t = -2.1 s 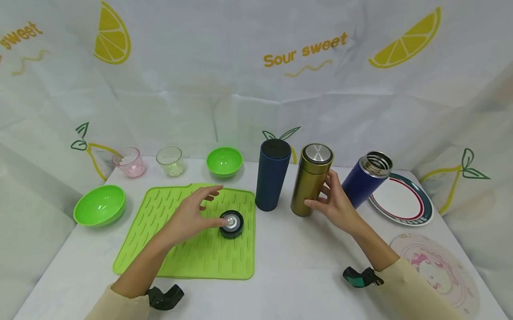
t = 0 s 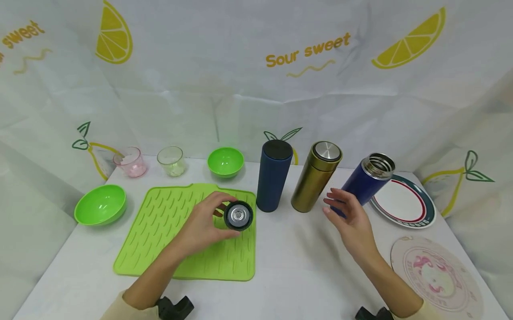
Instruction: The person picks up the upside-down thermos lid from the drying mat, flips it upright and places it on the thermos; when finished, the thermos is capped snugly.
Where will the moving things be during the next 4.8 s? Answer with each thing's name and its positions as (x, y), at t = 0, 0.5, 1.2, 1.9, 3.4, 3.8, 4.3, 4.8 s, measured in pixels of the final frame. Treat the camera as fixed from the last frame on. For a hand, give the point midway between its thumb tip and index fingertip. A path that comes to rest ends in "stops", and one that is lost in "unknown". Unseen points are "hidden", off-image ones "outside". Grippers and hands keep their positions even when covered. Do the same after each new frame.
blue and black thermos lid: (238, 216) (264, 219) (280, 214) (285, 205) (285, 205) (284, 207) (274, 206) (270, 208)
left hand: (245, 219) (271, 222) (287, 215) (285, 202) (290, 215) (291, 217) (283, 216) (279, 219)
right hand: (332, 199) (309, 213) (298, 217) (305, 212) (300, 213) (301, 215) (365, 185) (389, 179)

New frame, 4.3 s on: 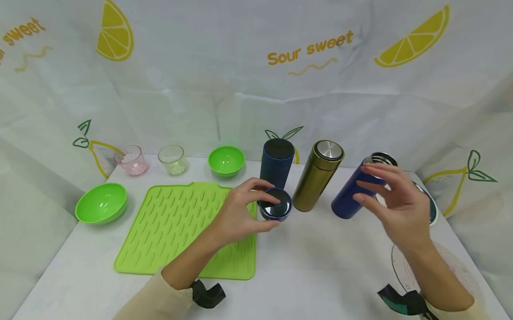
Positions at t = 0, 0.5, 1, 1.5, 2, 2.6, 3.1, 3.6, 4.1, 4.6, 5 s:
blue and black thermos lid: (275, 205) (272, 208) (272, 208) (276, 204) (291, 201) (316, 199) (309, 197) (304, 206) (309, 203) stops
bright blue steel thermos body: (361, 187) (361, 187) (364, 186) (358, 194) (343, 209) (333, 221) stops
left hand: (285, 215) (280, 218) (281, 219) (285, 215) (297, 212) (323, 209) (315, 207) (315, 209) (329, 210) (328, 207) (328, 211)
right hand: (367, 185) (391, 179) (372, 187) (367, 195) (352, 210) (338, 218) (334, 217) stops

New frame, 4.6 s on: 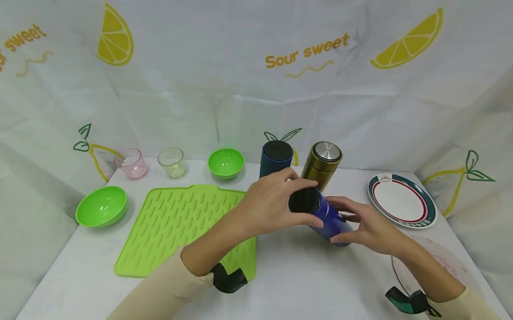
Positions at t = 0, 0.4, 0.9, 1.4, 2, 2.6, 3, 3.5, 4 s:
left hand: (326, 208) (326, 212) (325, 207) (318, 209) (318, 209) (318, 215) (321, 209) (319, 221) (320, 207)

